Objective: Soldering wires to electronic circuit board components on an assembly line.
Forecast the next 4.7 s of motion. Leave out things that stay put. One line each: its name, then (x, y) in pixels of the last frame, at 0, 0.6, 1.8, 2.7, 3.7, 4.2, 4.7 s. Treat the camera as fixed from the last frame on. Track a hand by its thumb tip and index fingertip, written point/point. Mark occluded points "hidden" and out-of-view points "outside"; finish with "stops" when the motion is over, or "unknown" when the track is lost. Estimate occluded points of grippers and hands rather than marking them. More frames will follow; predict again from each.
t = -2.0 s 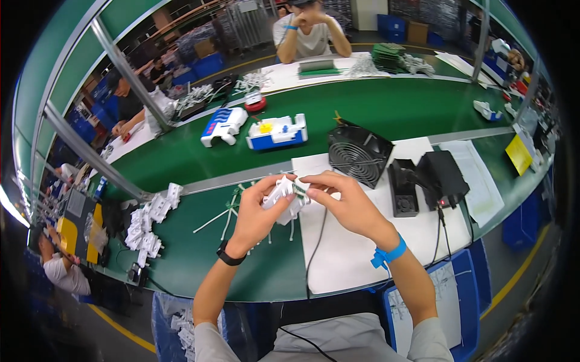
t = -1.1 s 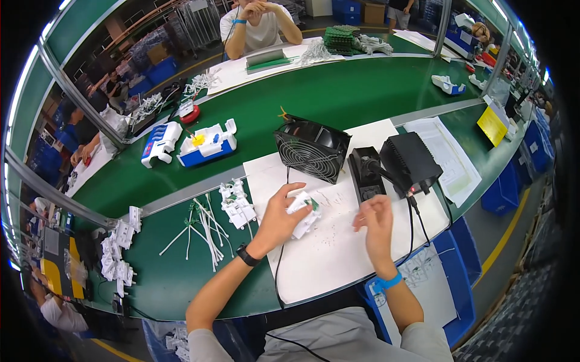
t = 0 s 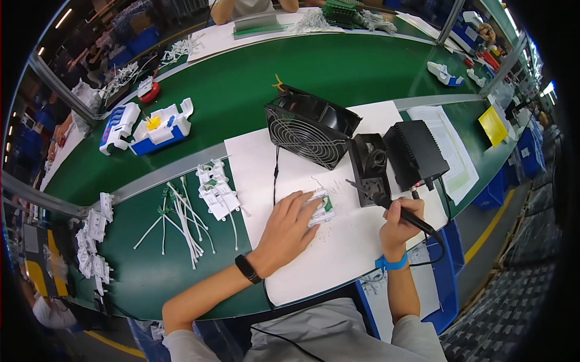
black soldering iron: (399, 212) (382, 209) (381, 206) (383, 210) (373, 200) (358, 215) (349, 219)
white plastic housing with circuit board: (317, 209) (315, 209) (314, 210) (312, 208) (308, 204) stops
left hand: (314, 225)/(320, 199) (306, 228)/(322, 211) (307, 228)/(322, 207) (299, 224)/(318, 205) (307, 229)/(306, 207) stops
right hand: (393, 200)/(398, 204) (385, 205)/(390, 211) (386, 203)/(393, 211) (371, 214)/(380, 215) (368, 207)/(376, 196) (355, 215)/(364, 210) (346, 218)/(357, 212)

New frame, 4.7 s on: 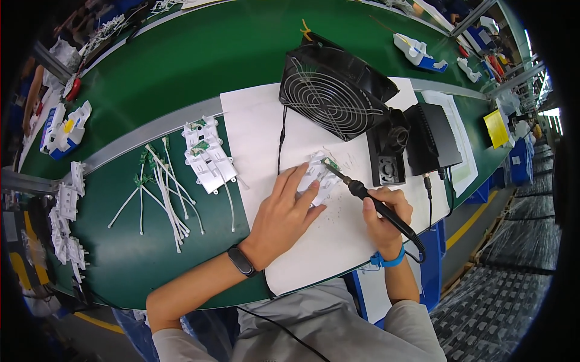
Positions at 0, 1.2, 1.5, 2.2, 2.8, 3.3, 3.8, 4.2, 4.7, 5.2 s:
black soldering iron: (376, 205) (384, 213) (386, 214) (435, 168) (419, 142) (414, 140) stops
white plastic housing with circuit board: (319, 177) (316, 178) (317, 178) (320, 176) (319, 179) (215, 177) (208, 191) stops
white plastic housing: (67, 201) (67, 201) (67, 201) (67, 201) (67, 201) (67, 201) (70, 195) (73, 191) (56, 208) (93, 233)
small green circuit board with white wire: hidden hidden hidden hidden hidden hidden (121, 203) (119, 202) (116, 202) (82, 235)
left hand: (318, 206)/(314, 187) (316, 206)/(314, 187) (316, 206)/(314, 187) (317, 206)/(315, 187) (321, 209)/(314, 185) (241, 199)/(212, 179) (79, 191)/(55, 188) (83, 202)/(59, 188) (64, 210)/(53, 202) (72, 233)/(97, 206)
right hand: (359, 198)/(372, 193) (372, 204)/(383, 202) (374, 205)/(383, 204) (426, 152)/(427, 155) (405, 131)/(412, 122) (367, 198)/(375, 176) (180, 254)/(162, 224) (141, 180)/(140, 172) (113, 187)/(116, 184) (86, 213)/(85, 207)

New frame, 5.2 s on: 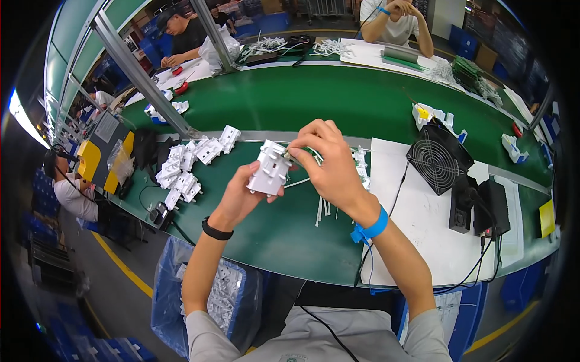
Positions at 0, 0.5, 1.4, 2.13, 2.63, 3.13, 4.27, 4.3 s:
black soldering iron: (478, 201) (478, 201) (478, 201) (478, 201) (480, 208) (490, 229) (456, 237) (456, 237)
white plastic housing: (269, 169) (289, 188) (362, 158) (399, 186) (414, 216) (414, 211) (409, 213) (408, 214)
small green circuit board with white wire: (290, 157) (306, 173) (389, 156) (409, 179) (424, 212) (423, 207) (417, 216) (417, 216)
left hand: (252, 158)/(282, 156) (276, 161)/(304, 174) (371, 151)/(364, 151) (410, 182)/(405, 178) (422, 218)/(418, 198) (419, 210)/(417, 193) (397, 223)/(416, 210) (397, 223)/(415, 211)
right hand: (298, 149)/(295, 147) (310, 162)/(310, 157) (390, 169)/(408, 153) (425, 236)/(426, 219) (470, 199)/(474, 198) (486, 216)/(486, 219) (449, 232)/(454, 235) (448, 232)/(453, 235)

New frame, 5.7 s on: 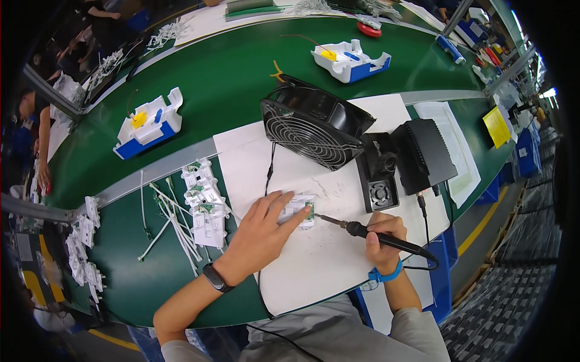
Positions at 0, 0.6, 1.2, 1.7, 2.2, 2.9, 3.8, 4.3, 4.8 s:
black soldering iron: (376, 236) (375, 237) (377, 236) (388, 228) (379, 229) (368, 229) (378, 234) (377, 235) (398, 232)
white plastic housing: (297, 211) (297, 211) (297, 210) (301, 211) (313, 203) stops
small green circuit board with white wire: (309, 211) (309, 211) (310, 210) (314, 210) (324, 194) stops
left hand: (285, 227)/(305, 208) (285, 227)/(304, 209) (286, 227)/(305, 208) (291, 233)/(307, 210) (311, 233)/(313, 209) stops
right hand: (362, 231)/(373, 225) (356, 233)/(366, 229) (357, 230)/(367, 227) (375, 221)/(383, 221) (365, 221)/(376, 219) (356, 218)/(367, 219) (368, 224)/(382, 225) (367, 224)/(379, 229) (405, 226)/(410, 230)

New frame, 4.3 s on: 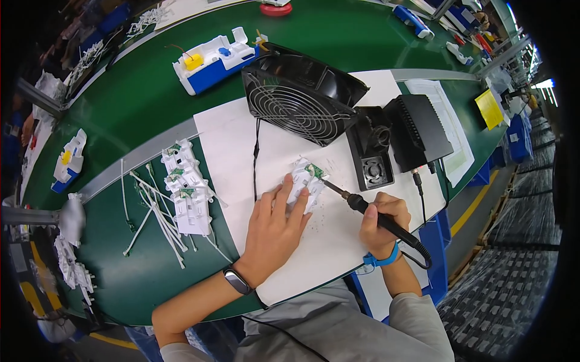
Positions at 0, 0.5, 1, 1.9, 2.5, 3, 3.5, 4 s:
black soldering iron: (375, 214) (398, 210) (407, 150) (398, 145) stops
white plastic housing: (305, 183) (308, 183) (308, 182) (269, 209) (229, 223) (182, 236) stops
white plastic housing: (83, 277) (83, 277) (83, 277) (83, 277) (83, 277) (83, 277) (83, 267) (87, 260)
small green circuit board with white wire: (314, 170) (315, 171) (316, 171) (277, 200) (230, 206) (174, 222) stops
small green circuit board with white wire: hidden hidden hidden (155, 201) (155, 201) (155, 201) (148, 226) (144, 244)
left hand: (304, 217)/(303, 191) (304, 216)/(303, 191) (304, 215)/(305, 191) (265, 239)/(265, 222) (245, 234)/(202, 208) (135, 263)/(102, 261) (88, 259)/(76, 258) (93, 260)/(77, 252)
right hand: (362, 203)/(376, 208) (403, 204)/(408, 209) (391, 136)/(396, 139) (375, 187)/(372, 176) (363, 193)/(357, 190) (327, 230)/(320, 228) (138, 253)/(129, 247) (133, 262)/(130, 259)

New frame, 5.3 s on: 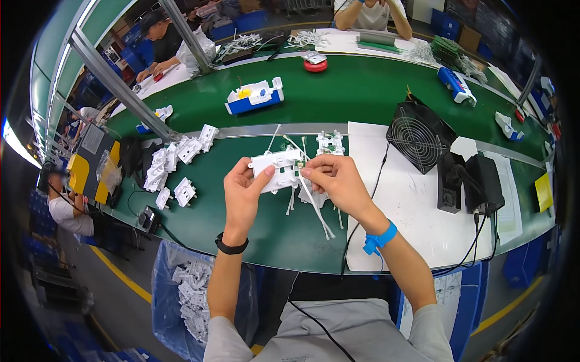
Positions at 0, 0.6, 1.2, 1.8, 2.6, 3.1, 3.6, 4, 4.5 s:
black soldering iron: (469, 182) (469, 182) (469, 182) (473, 188) (466, 218) (449, 212) (446, 210) (445, 212) (447, 214)
white plastic housing: (276, 170) (316, 221) (402, 175) (403, 187) (395, 191) (394, 196) stops
small green circuit board with white wire: (300, 168) (327, 212) (405, 172) (407, 189) (399, 193) (398, 200) stops
left hand: (270, 166)/(267, 162) (327, 224)/(326, 206) (409, 175)/(402, 169) (405, 189)/(404, 173) (390, 202)/(398, 178) (386, 207)/(399, 192) (384, 208)/(399, 192) stops
right hand: (301, 171)/(302, 174) (336, 216)/(331, 205) (401, 198)/(399, 186) (460, 179)/(461, 177) (457, 208)/(461, 210) (437, 206)/(443, 209) stops

